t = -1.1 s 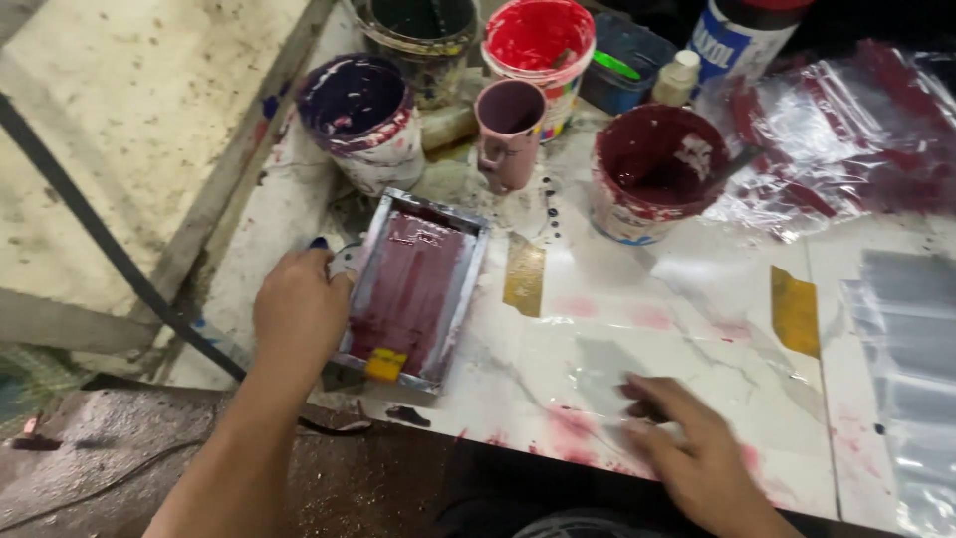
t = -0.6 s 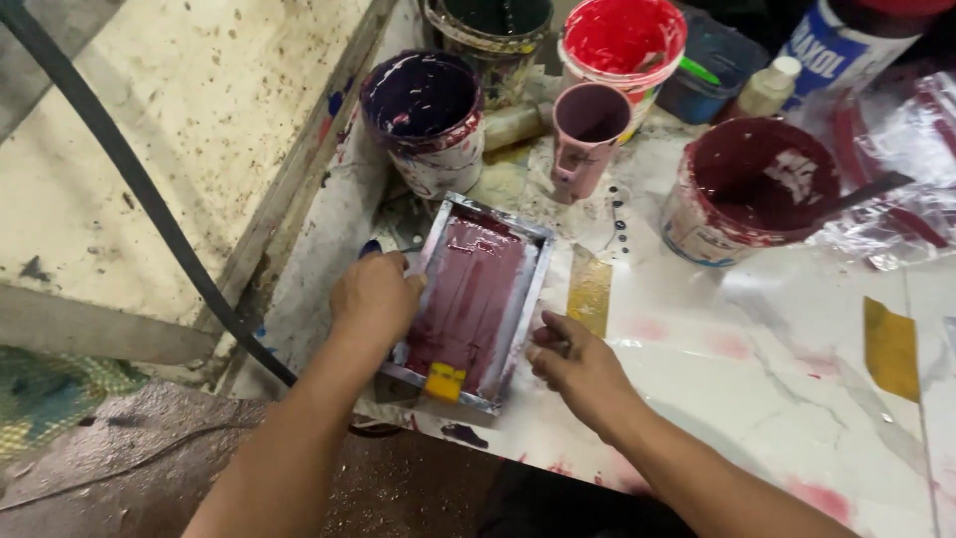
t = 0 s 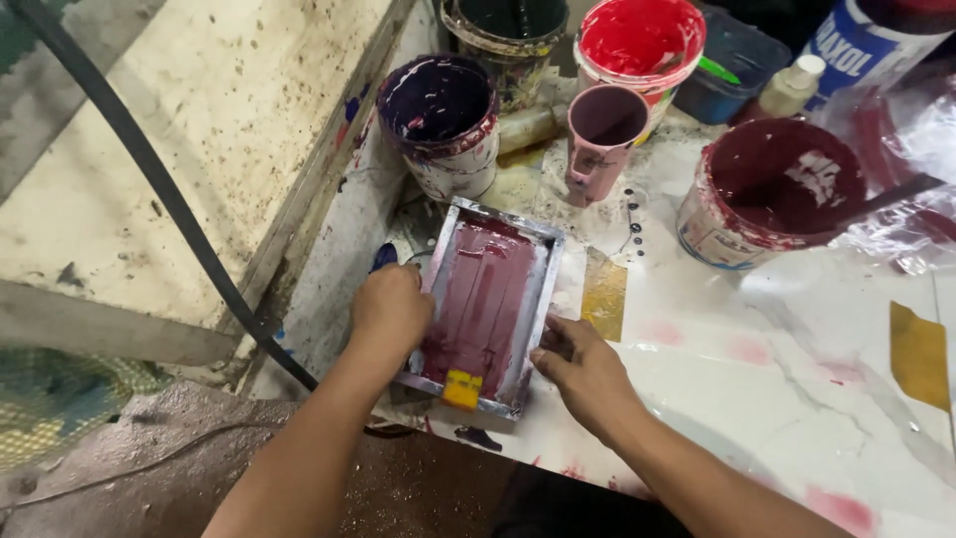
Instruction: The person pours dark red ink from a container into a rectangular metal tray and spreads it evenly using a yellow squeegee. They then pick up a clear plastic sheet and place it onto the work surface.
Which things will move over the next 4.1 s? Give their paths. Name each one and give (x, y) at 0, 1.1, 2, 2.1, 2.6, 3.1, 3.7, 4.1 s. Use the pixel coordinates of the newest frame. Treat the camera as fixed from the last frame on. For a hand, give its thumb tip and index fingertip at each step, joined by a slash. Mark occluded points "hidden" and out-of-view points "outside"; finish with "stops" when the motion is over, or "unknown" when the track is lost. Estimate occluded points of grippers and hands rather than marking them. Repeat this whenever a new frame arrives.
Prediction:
metal screen frame with dark red ink and yellow squeegee: (482, 306) (879, 440) (868, 448) (871, 448) (874, 454) stops
left hand: (416, 297)/(412, 300) (799, 427)/(768, 394) (796, 440)/(767, 411) (798, 439)/(766, 411) (794, 442)/(770, 417) (794, 444)/(767, 420) (797, 448)/(768, 421) (799, 451)/(766, 419)
right hand: (537, 352)/(545, 316) outside outside outside outside outside stops

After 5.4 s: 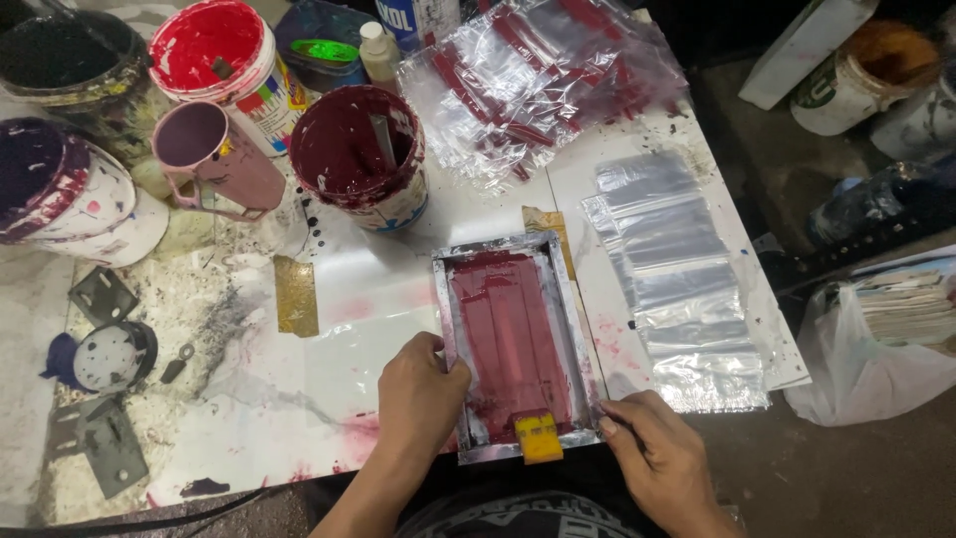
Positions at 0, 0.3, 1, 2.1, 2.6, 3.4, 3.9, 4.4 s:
left hand: (454, 363)/(445, 349) (454, 364)/(445, 351) (454, 364)/(444, 349) (453, 363)/(446, 352) (453, 363)/(447, 354) (454, 363)/(444, 349) (471, 377)/(445, 313) (475, 424)/(452, 313)
right hand: (608, 425)/(602, 403) (607, 425)/(602, 403) (607, 423)/(602, 403) (608, 422)/(601, 404) (607, 424)/(601, 404) (602, 425)/(599, 402) (600, 409)/(591, 386) (591, 404)/(592, 394)

